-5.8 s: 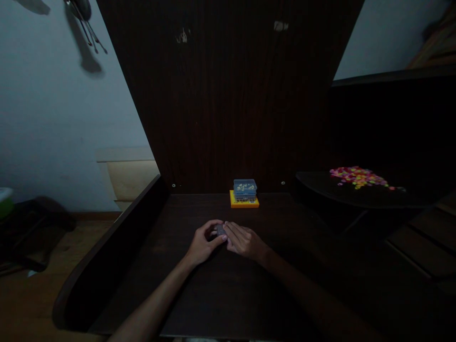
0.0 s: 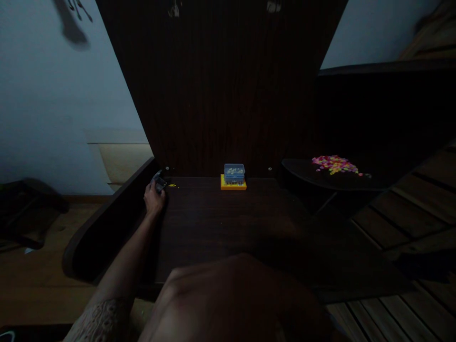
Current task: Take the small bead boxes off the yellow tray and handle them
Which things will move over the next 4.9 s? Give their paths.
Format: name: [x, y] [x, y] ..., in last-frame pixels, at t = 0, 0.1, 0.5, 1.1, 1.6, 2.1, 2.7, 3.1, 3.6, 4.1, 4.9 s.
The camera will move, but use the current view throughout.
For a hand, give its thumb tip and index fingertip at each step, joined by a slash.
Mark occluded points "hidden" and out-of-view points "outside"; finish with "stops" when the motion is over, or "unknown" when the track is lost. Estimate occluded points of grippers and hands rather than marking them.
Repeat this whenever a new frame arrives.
small clear plastic bead box: [160, 182] [160, 183] [162, 184] [167, 178] [177, 183] [162, 180] stops
left hand: [163, 189]/[157, 179] [164, 189]/[158, 181] [168, 189]/[159, 192] [163, 191]/[164, 181] [165, 193]/[174, 187] [165, 189]/[160, 182] [166, 184]/[161, 186] [173, 187]/[172, 187] [180, 190]/[173, 186] [178, 188]/[172, 182] [184, 186]/[180, 182]

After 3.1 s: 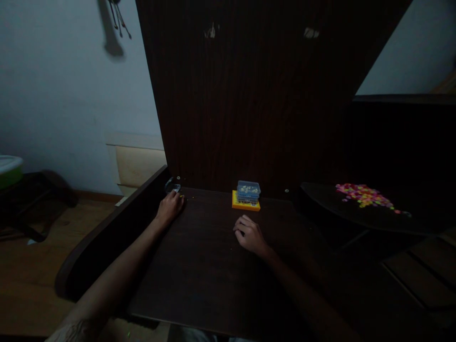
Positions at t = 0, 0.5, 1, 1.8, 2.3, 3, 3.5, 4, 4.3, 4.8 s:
clear box of pale beads: [249, 189] [249, 189] [249, 189] [249, 189] [249, 189] [249, 189] [248, 188] [247, 189] [227, 201] [214, 216]
left hand: [183, 199]/[181, 198] [189, 202]/[183, 197] [188, 200]/[182, 193] [193, 198]/[189, 193] [195, 197]/[194, 192] [193, 206]/[197, 202] [193, 208]/[196, 206] [193, 208]/[197, 198] [214, 219]/[206, 194] [215, 225]/[213, 205]
right hand: [238, 229]/[235, 235] [238, 229]/[235, 235] [242, 226]/[237, 232] [241, 227]/[237, 233] [241, 227]/[237, 234] [244, 214]/[239, 217] [252, 193]/[247, 183] [247, 192]/[247, 186] [228, 208]/[226, 198] [218, 224]/[215, 215]

